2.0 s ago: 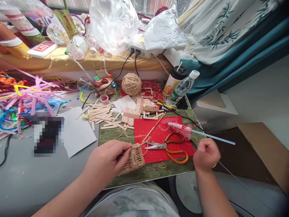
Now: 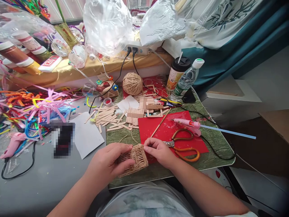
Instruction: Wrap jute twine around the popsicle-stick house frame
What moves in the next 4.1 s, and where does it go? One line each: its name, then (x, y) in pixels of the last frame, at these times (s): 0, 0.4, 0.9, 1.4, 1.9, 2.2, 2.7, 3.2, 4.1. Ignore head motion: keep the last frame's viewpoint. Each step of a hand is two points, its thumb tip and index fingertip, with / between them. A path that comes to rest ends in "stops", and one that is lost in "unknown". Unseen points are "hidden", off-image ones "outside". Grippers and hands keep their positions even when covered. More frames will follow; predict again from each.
twine-wrapped stick house frame: (135, 160) (136, 160) (133, 159) (136, 156) (135, 154) (130, 155) (130, 155) (132, 156) (133, 156)
jute twine strand: (144, 145) (142, 146) (144, 145) (148, 143) (143, 139) (136, 140) (140, 140) (139, 142) (142, 142)
left hand: (132, 161)/(132, 150) (131, 170)/(138, 149) (128, 168)/(135, 150) (133, 168)/(127, 149) (139, 178)/(132, 139) (130, 166)/(131, 143) (123, 166)/(127, 144) (127, 152)/(132, 143) (131, 165)/(133, 146)
right hand: (143, 148)/(146, 149) (142, 148)/(143, 150) (144, 148)/(145, 151) (147, 148)/(149, 145) (143, 147)/(140, 145) (137, 147)/(131, 143) (142, 145)/(140, 146) (139, 148)/(139, 150) (142, 145)/(143, 147)

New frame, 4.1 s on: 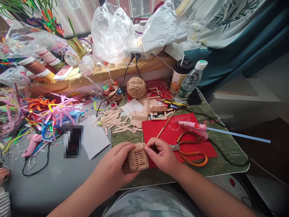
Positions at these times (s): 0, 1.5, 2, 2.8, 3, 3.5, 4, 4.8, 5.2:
twine-wrapped stick house frame: (137, 159) (135, 160) (136, 159) (143, 157) (141, 158) (140, 164) (135, 156) (137, 155) (139, 155)
jute twine strand: (145, 145) (139, 143) (146, 141) (149, 142) (152, 142) (153, 141) (145, 138) stops
left hand: (135, 167)/(136, 148) (139, 177)/(134, 146) (137, 172)/(134, 149) (143, 168)/(144, 145) (140, 168)/(142, 146) (141, 180)/(135, 151) (135, 170)/(130, 145) (138, 168)/(134, 145) (136, 149)/(141, 142)
right hand: (146, 148)/(147, 150) (141, 151)/(137, 146) (146, 149)/(145, 150) (149, 148)/(150, 150) (153, 146)/(153, 149) (156, 150)/(156, 150) (145, 145)/(143, 144) stops

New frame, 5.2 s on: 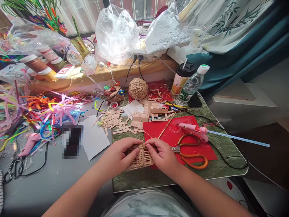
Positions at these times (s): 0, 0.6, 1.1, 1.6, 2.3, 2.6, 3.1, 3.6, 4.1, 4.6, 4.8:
twine-wrapped stick house frame: (140, 157) (143, 156) (139, 158) (145, 160) (127, 162) (128, 163) (129, 162) (131, 161) (132, 161) (135, 161) (132, 160)
jute twine strand: (148, 139) (149, 137) (154, 138) (158, 132) (142, 138) (144, 135) (146, 135) (146, 135) (146, 135) stops
left hand: (138, 150)/(142, 143) (145, 169)/(143, 145) (139, 171)/(138, 148) (148, 176)/(139, 151) (136, 178)/(127, 147) (136, 174)/(129, 151) (132, 176)/(124, 152) (128, 164)/(127, 153) (128, 154)/(131, 151) (137, 170)/(137, 151) (135, 171)/(133, 149)
right hand: (148, 146)/(144, 147) (147, 147)/(144, 147) (155, 150)/(153, 151) (154, 152)/(151, 151) (132, 155)/(127, 156) (137, 155)/(131, 155) (140, 151)/(138, 151) (141, 150)/(139, 153) (141, 152)/(140, 157) (140, 152)/(139, 154) (143, 152)/(139, 150)

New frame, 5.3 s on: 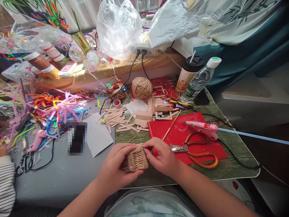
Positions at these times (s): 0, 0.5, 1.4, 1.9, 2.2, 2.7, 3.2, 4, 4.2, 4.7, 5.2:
twine-wrapped stick house frame: (136, 159) (138, 159) (136, 159) (138, 157) (135, 161) (134, 164) (136, 160) (144, 155) stops
left hand: (139, 168)/(136, 148) (138, 168)/(142, 147) (139, 171)/(135, 147) (137, 179)/(131, 146) (124, 161)/(129, 149) (135, 170)/(132, 151) (137, 173)/(136, 149) (141, 174)/(135, 145) (139, 174)/(134, 144) (145, 167)/(141, 144) (143, 167)/(144, 140)
right hand: (146, 150)/(144, 149) (147, 150)/(144, 152) (151, 150)/(145, 147) (150, 151)/(145, 150) (145, 153)/(140, 153) (145, 154)/(140, 154) (150, 153)/(145, 151) (155, 147)/(152, 147) (151, 148)/(148, 148) (154, 146)/(152, 148) (152, 147)/(149, 149)

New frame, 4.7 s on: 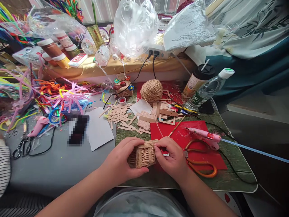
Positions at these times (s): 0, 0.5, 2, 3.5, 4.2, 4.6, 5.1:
twine-wrapped stick house frame: (144, 154) (145, 155) (147, 151) (137, 154) (143, 154) (141, 154) (142, 150)
left hand: (145, 167)/(144, 144) (143, 167)/(147, 141) (140, 168)/(135, 142) (136, 167)/(134, 142) (142, 164)/(145, 143) (139, 163)/(140, 140) (137, 164)/(130, 139)
right hand: (157, 147)/(155, 149) (154, 148)/(152, 149) (162, 143)/(160, 145) (152, 146)/(150, 149) (153, 146)/(152, 148) (154, 146)/(153, 149) (157, 144)/(156, 148)

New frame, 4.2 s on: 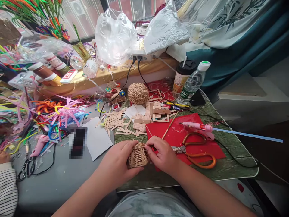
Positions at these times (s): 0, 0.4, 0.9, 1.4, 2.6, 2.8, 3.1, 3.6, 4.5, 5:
twine-wrapped stick house frame: (138, 156) (136, 156) (137, 152) (136, 153) (132, 156) (132, 156) (134, 156) (135, 157) (141, 155) (135, 158)
left hand: (139, 166)/(139, 145) (136, 166)/(133, 143) (133, 166)/(126, 143) (140, 169)/(132, 136) (135, 163)/(132, 145) (135, 163)/(129, 147) (136, 166)/(133, 145) (135, 172)/(128, 147) (144, 167)/(138, 144) (136, 169)/(130, 148)
right hand: (147, 146)/(146, 149) (147, 146)/(147, 150) (150, 144)/(150, 148) (146, 144)/(147, 147) (141, 146)/(141, 148) (141, 148)/(140, 151) (142, 146)/(143, 149) (148, 146)/(148, 149) (148, 148)/(145, 148) (146, 149)/(146, 152)

